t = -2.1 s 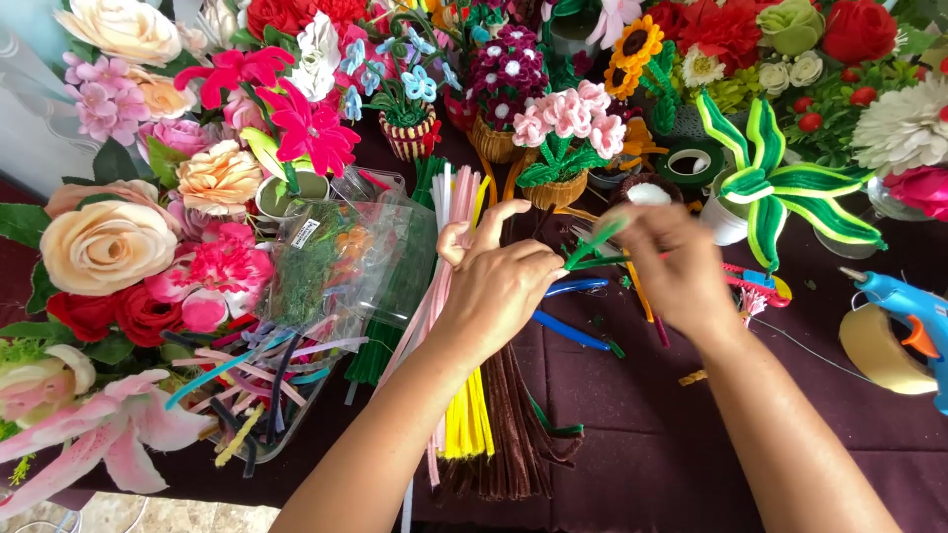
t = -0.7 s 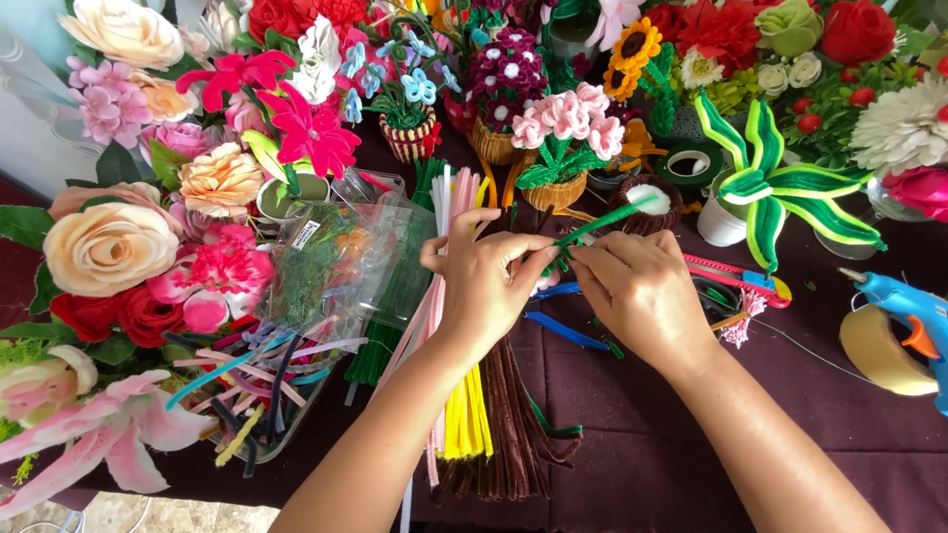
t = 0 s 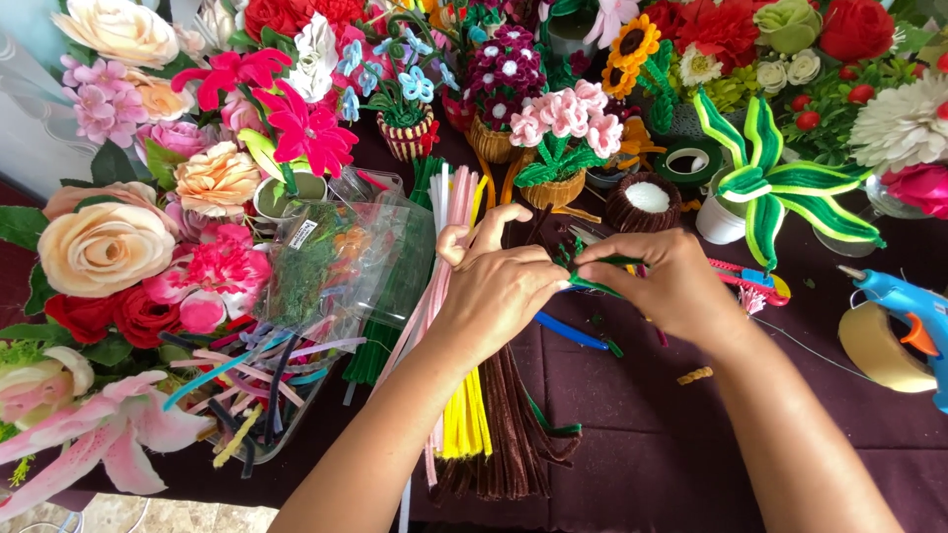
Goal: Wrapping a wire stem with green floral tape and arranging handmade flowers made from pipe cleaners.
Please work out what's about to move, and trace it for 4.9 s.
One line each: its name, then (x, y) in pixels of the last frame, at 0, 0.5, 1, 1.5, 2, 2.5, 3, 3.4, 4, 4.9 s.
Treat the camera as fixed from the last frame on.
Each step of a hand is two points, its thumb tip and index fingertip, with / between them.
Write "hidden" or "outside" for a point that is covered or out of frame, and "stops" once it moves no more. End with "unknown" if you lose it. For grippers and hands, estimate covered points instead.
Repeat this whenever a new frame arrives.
pink pipe cleaner flower with green stem: (570, 272) (555, 253) (571, 259) (570, 254) (573, 263) (561, 248) (581, 272) (558, 248) (581, 271) (580, 272)
left hand: (554, 275)/(560, 287) (543, 247)/(547, 244) (547, 262)/(558, 266) (556, 254)/(555, 257) (540, 261)/(555, 268) (549, 245)/(550, 245) (554, 265)/(565, 272) (547, 244)/(550, 240) (552, 267)/(569, 271) (551, 266)/(559, 272)
right hand: (585, 269)/(574, 262) (571, 268)/(568, 258) (589, 249)/(580, 245) (592, 264)/(579, 253) (589, 254)/(585, 246) (571, 268)/(562, 253) (600, 260)/(597, 250) (572, 264)/(562, 249) (597, 262)/(584, 248) (589, 259)/(585, 250)

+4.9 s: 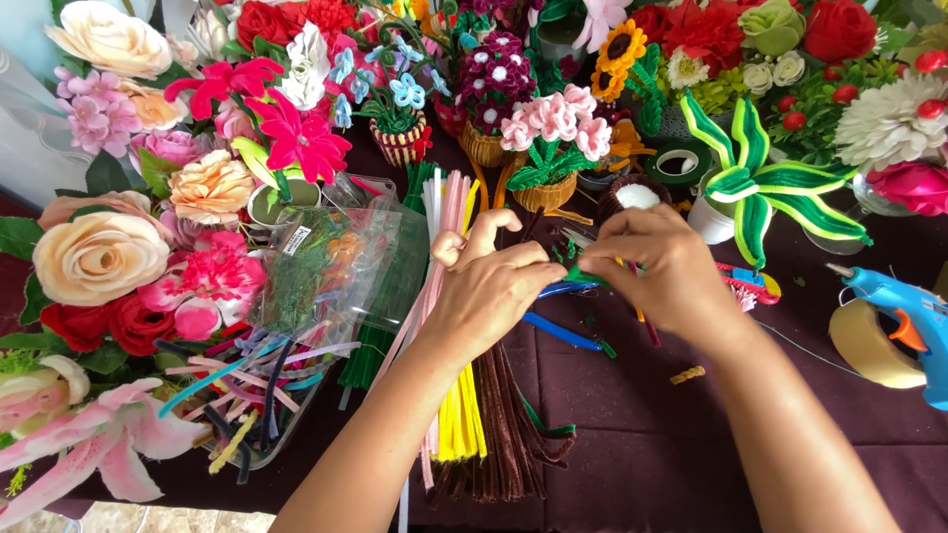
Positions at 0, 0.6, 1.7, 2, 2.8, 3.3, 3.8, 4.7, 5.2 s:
pink pipe cleaner flower with green stem: (572, 272) (546, 247) (548, 244) (556, 257) (550, 246) (572, 267) (551, 258) (491, 229) (508, 215)
left hand: (544, 267)/(552, 273) (534, 246)/(536, 246) (534, 246)/(539, 243) (530, 255)/(545, 256) (536, 247)/(542, 244) (543, 267)/(556, 274) (535, 256)/(541, 258) (553, 248)/(554, 241) (545, 241)/(547, 250)
right hand: (581, 259)/(577, 251) (556, 263)/(552, 249) (554, 259)/(553, 249) (579, 268)/(570, 263) (558, 254)/(555, 249) (574, 262)/(583, 272) (557, 258)/(548, 243) (557, 254)/(555, 249) (556, 250)/(552, 250)

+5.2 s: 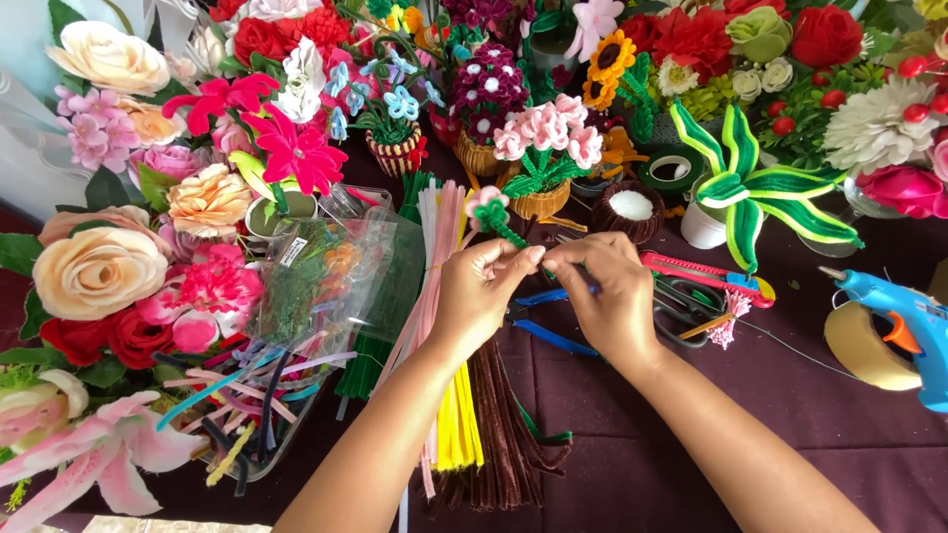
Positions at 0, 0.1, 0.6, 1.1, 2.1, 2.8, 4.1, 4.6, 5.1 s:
pink pipe cleaner flower with green stem: (501, 227) (491, 217) (494, 214) (491, 227) (474, 227) (501, 233) (515, 205) stops
left hand: (538, 252)/(539, 261) (535, 252)/(539, 262) (537, 254)/(525, 262) (538, 257)/(540, 251) (525, 251)/(524, 252) (527, 261)/(530, 257) (527, 247)/(527, 230) (538, 253)/(533, 234) (533, 248)/(532, 238)
right hand: (549, 260)/(545, 260) (548, 262)/(548, 263) (549, 260)/(553, 260) (554, 256)/(544, 262) (534, 265)/(552, 264) (543, 275)/(539, 269) (538, 263)/(524, 256) (545, 279)/(527, 283) (537, 272)/(537, 269)

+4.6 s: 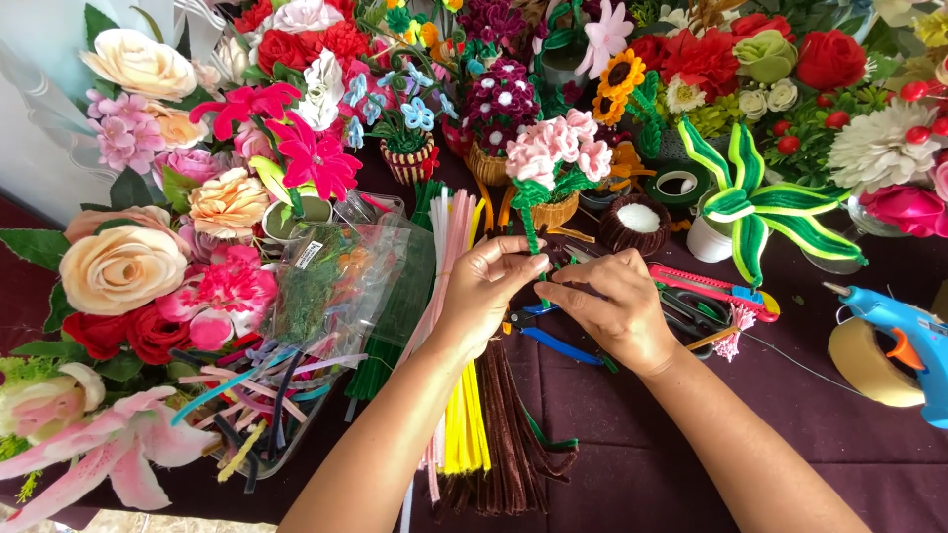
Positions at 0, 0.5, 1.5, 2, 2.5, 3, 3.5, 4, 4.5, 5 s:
pink pipe cleaner flower with green stem: (527, 210) (530, 210) (521, 214) (514, 215) (497, 223) (502, 225) (503, 215) (504, 226) (502, 214) (500, 218)
left hand: (547, 260)/(542, 242) (542, 255)/(542, 245) (548, 261)/(548, 250) (542, 262)/(540, 253) (546, 264)/(541, 268) (538, 255)/(539, 261) (552, 259)/(552, 266) (551, 259)/(550, 267) (548, 254)/(548, 260) (541, 249)/(546, 246)
right hand: (554, 286)/(536, 289) (545, 279)/(546, 276) (544, 279)/(548, 272) (543, 282)/(546, 279) (553, 272)/(556, 272) (562, 268)/(557, 264) (567, 269)/(557, 272) (576, 271)/(563, 270) (561, 267)/(553, 266) (562, 264)/(558, 264)

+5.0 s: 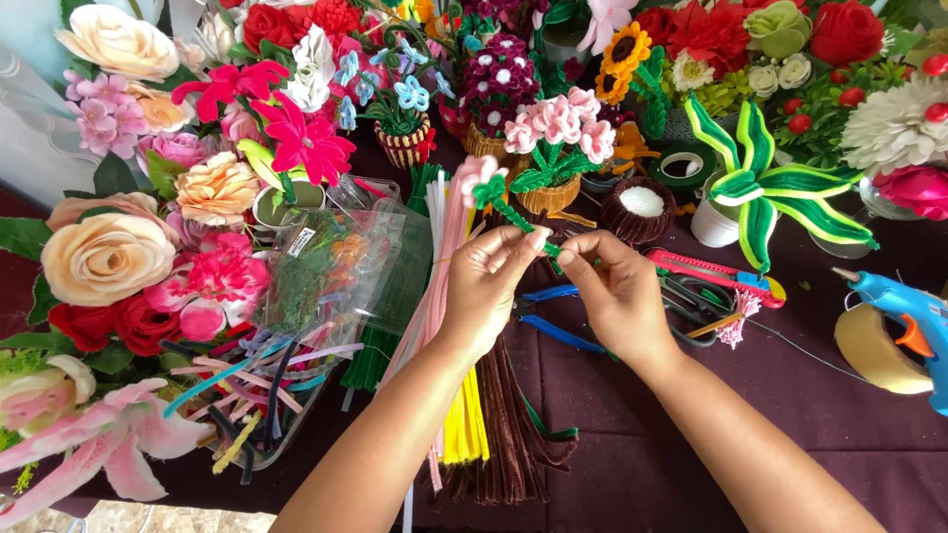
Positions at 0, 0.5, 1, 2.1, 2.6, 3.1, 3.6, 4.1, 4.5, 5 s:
pink pipe cleaner flower with green stem: (499, 204) (500, 226) (499, 222) (485, 215) (515, 221) (554, 229) (621, 218) (624, 174) (605, 186) (593, 224)
left hand: (541, 237)/(547, 234) (557, 249)/(559, 248) (554, 252)/(544, 256) (543, 244)/(533, 252) (545, 254)/(531, 254) (547, 256)/(543, 252) (541, 255)/(530, 231) (534, 200)/(519, 172) (565, 229)/(566, 215) (564, 236)/(566, 228)
right hand: (563, 252)/(559, 252) (570, 250)/(571, 246) (563, 252)/(557, 258) (563, 255)/(558, 253) (546, 258)/(551, 227) (535, 272)/(544, 248) (568, 248)/(573, 243) (594, 204)/(596, 198) (562, 224)/(566, 219) (569, 232)/(569, 226)

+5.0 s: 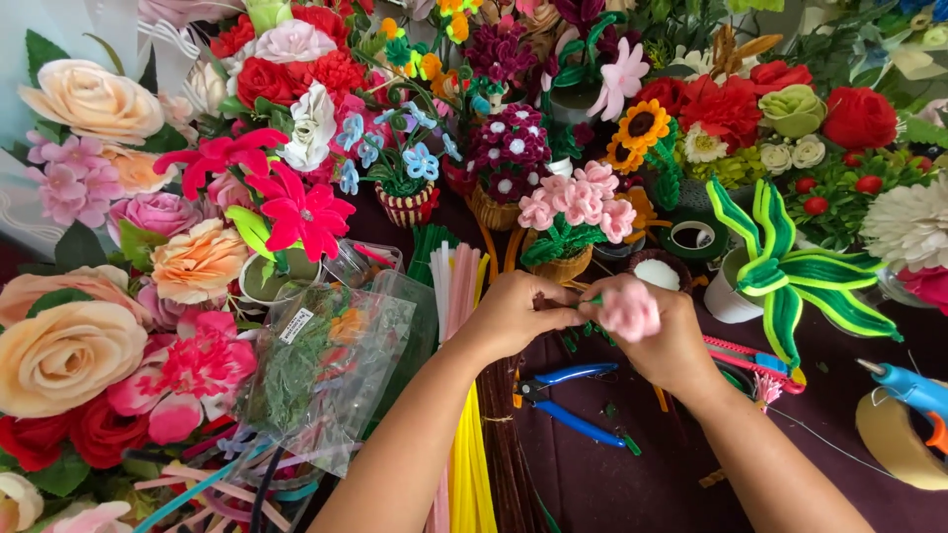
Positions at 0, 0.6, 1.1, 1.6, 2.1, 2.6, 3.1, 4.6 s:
pink pipe cleaner flower with green stem: (618, 308) (603, 261) (596, 238) (586, 236) (586, 240) (581, 242) (576, 237) (562, 244)
left hand: (586, 319)/(586, 308) (552, 261)/(526, 213) (550, 256)/(544, 213) (551, 256)/(544, 223) (551, 256)/(542, 224) (549, 255)/(544, 228) (550, 258)/(543, 235) (556, 256)/(545, 228)
right hand: (592, 316)/(592, 310) (597, 258)/(610, 259) (579, 244)/(596, 269) (573, 242)/(589, 256) (571, 245)/(590, 260) (574, 248)/(587, 258) (573, 245)/(590, 257) (575, 248)/(577, 247)

